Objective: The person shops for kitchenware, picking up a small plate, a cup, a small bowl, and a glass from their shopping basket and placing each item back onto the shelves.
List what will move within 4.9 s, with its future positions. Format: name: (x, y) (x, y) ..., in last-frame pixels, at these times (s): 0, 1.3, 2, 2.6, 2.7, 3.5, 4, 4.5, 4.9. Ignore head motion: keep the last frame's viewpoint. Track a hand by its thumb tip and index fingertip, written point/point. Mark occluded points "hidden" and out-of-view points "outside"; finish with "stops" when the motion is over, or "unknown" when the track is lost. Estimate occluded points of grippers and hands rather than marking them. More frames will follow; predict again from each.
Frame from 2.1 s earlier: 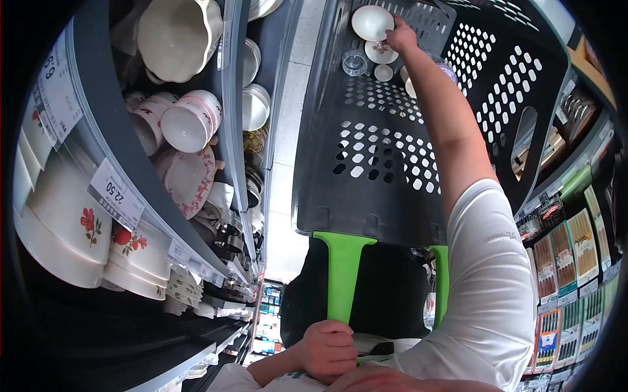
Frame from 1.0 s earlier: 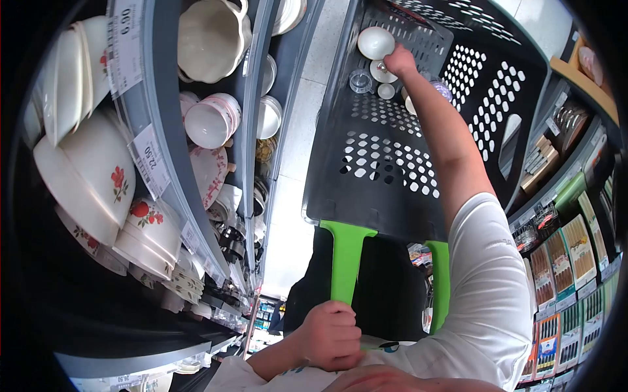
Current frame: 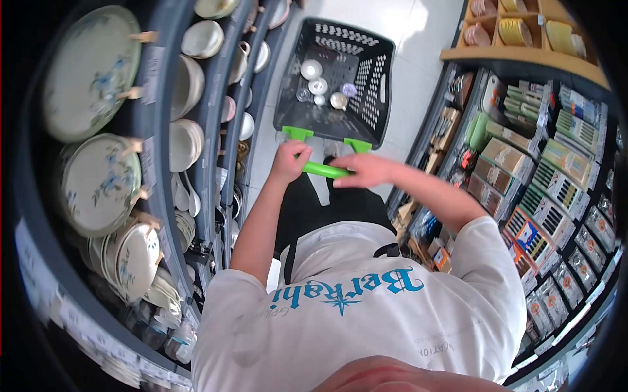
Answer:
black shopping basket with green handle: (334, 88) (334, 115) (338, 125) (335, 123) (331, 123) (313, 147) (318, 142) (321, 144) (325, 121)
small white plate with red flowers: (318, 86) hidden (318, 99) (318, 96) (317, 95) (314, 100) (312, 102) stops
small white bowl: (311, 70) (311, 64) (315, 68) (317, 68) (318, 67) (321, 68) (315, 77) (308, 82) (307, 83)
left hand: (310, 151)/(305, 156) (303, 253)/(302, 251) (282, 240)/(280, 237) (265, 233)/(263, 232) (258, 232)/(257, 232) (226, 271)/(226, 260) (251, 256)/(253, 248) (294, 217)/(294, 197) (299, 202)/(300, 195)
right hand: (338, 183)/(334, 170) (322, 168)/(335, 159) (312, 177)/(321, 169) (313, 170)/(321, 163) (313, 172)/(320, 164) (306, 174)/(309, 169) (306, 197)/(313, 185) (314, 208)/(317, 197) (314, 200)/(319, 200)

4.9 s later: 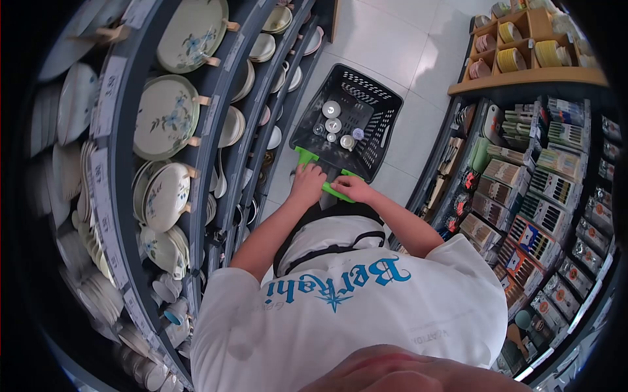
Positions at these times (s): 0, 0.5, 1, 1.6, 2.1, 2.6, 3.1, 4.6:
black shopping basket with green handle: (347, 122) (347, 114) (343, 117) (340, 124) (341, 125) (341, 124) (342, 117) (309, 172)
small white plate with red flowers: (333, 125) (333, 124) (333, 122) (333, 127) (334, 127) (336, 127) (341, 123) (238, 217)
left hand: (320, 187)/(321, 181) (325, 183)/(321, 185) (324, 182)/(322, 183) (323, 187)/(322, 185) (324, 189)/(322, 186) (324, 187)/(323, 185) (324, 183)/(322, 183) (226, 234)/(215, 214)
right hand: (333, 186)/(336, 190) (345, 140)/(348, 143) (341, 126)/(341, 126) (335, 129)/(336, 126) (337, 127)/(342, 127) (337, 127)/(341, 127) (341, 122)/(342, 125) (282, 241)/(250, 222)

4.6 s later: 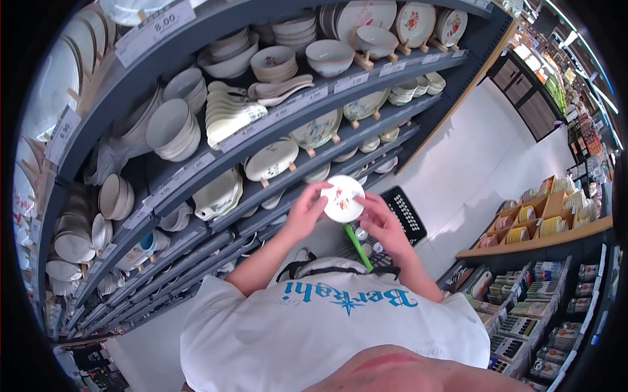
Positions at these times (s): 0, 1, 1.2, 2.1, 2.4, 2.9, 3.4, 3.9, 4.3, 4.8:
black shopping basket with green handle: (391, 221) (391, 221) (391, 221) (391, 221) (391, 221) (391, 221) (366, 228) (366, 234) (350, 239) (316, 263)
small white plate with red flowers: (342, 198) (286, 196) (283, 187) (296, 55) (294, 56) hidden hidden hidden hidden hidden
left hand: (327, 200)/(330, 186) (274, 214)/(267, 207) (274, 213)/(270, 206) (262, 230)/(256, 210) (261, 232)/(257, 217) (254, 254)/(257, 247) (249, 256)/(253, 249) (256, 288)/(254, 283) (244, 305)/(241, 299) (216, 344)/(214, 339)
right hand: (363, 225)/(358, 200) (312, 209)/(299, 199) (295, 223)/(283, 215) (283, 63)/(281, 59) (281, 67)/(277, 64) (348, 173)/(351, 187) (347, 249)/(359, 247) (349, 247)/(357, 250) (331, 246)/(338, 249) (303, 255)/(309, 262)

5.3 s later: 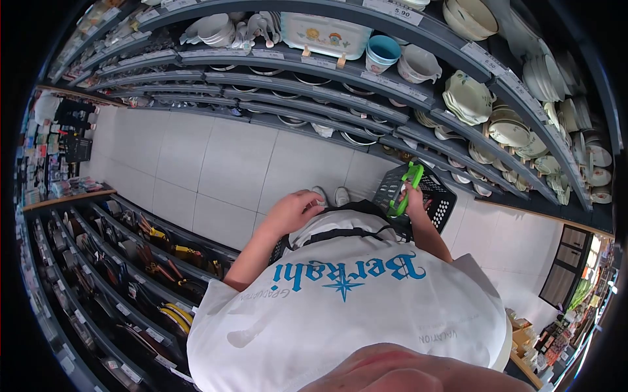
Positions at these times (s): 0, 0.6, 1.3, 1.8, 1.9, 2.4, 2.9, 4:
black shopping basket with green handle: (418, 200) (410, 192) (381, 183) (369, 177) (368, 178) (354, 169) (322, 163) (284, 161)
right hand: (405, 181)/(406, 184) (375, 172)/(377, 175) (357, 161)/(360, 165) (336, 156)/(342, 160) (333, 157)/(340, 160) (310, 158)/(318, 161) (273, 158)/(282, 160) (239, 149)/(244, 150)

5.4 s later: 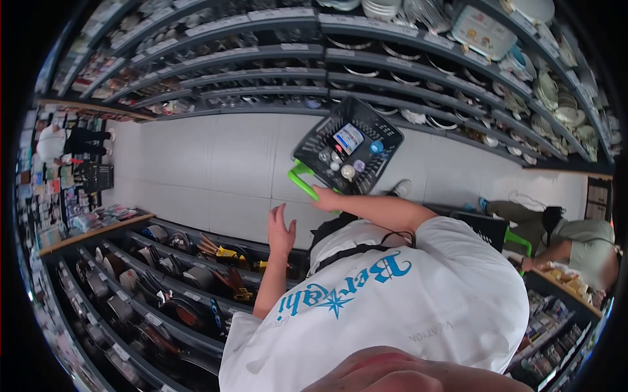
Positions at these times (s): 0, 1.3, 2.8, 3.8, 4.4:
black shopping basket with green handle: (349, 149) (329, 153) (316, 152) (313, 152) (307, 152)
left hand: (290, 222)/(281, 205) (344, 210)/(334, 204) (351, 192)/(349, 194) (352, 188)/(350, 191) (350, 184)/(348, 186)
right hand: (313, 202)/(313, 192) (350, 207)/(348, 203) (370, 184)/(364, 177) (376, 163)/(365, 154) (368, 156)/(359, 150)

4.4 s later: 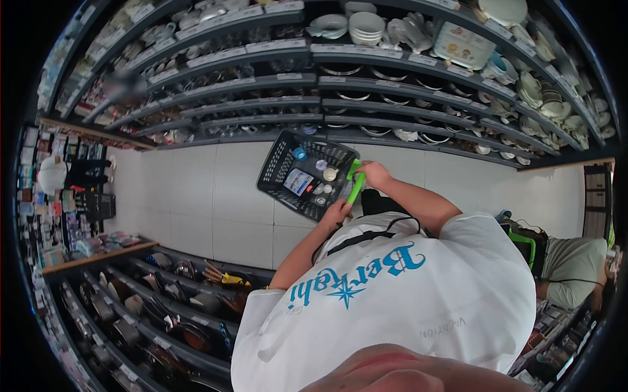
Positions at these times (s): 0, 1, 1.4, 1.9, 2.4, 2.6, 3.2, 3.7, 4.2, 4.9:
black shopping basket with green handle: (308, 176) (308, 165) (305, 165) (297, 173) (294, 178) (293, 180) (285, 181) (282, 180) (288, 173) (286, 173)
left hand: (351, 204)/(349, 206) (353, 201)/(348, 201) (357, 191)/(350, 198) (360, 187)/(353, 195) (358, 180)/(350, 189) (355, 178)/(349, 187) (344, 173)/(338, 183) (338, 173)/(331, 181) (340, 176)/(333, 186) (340, 181)/(334, 185)
right hand: (366, 177)/(357, 172) (358, 180)/(353, 180) (361, 180)/(359, 179) (361, 175)/(360, 173) (358, 169)/(358, 167) (356, 168)/(354, 165) (344, 165)/(338, 166) (337, 170)/(327, 168) (339, 174)/(334, 169) (340, 168)/(337, 169)

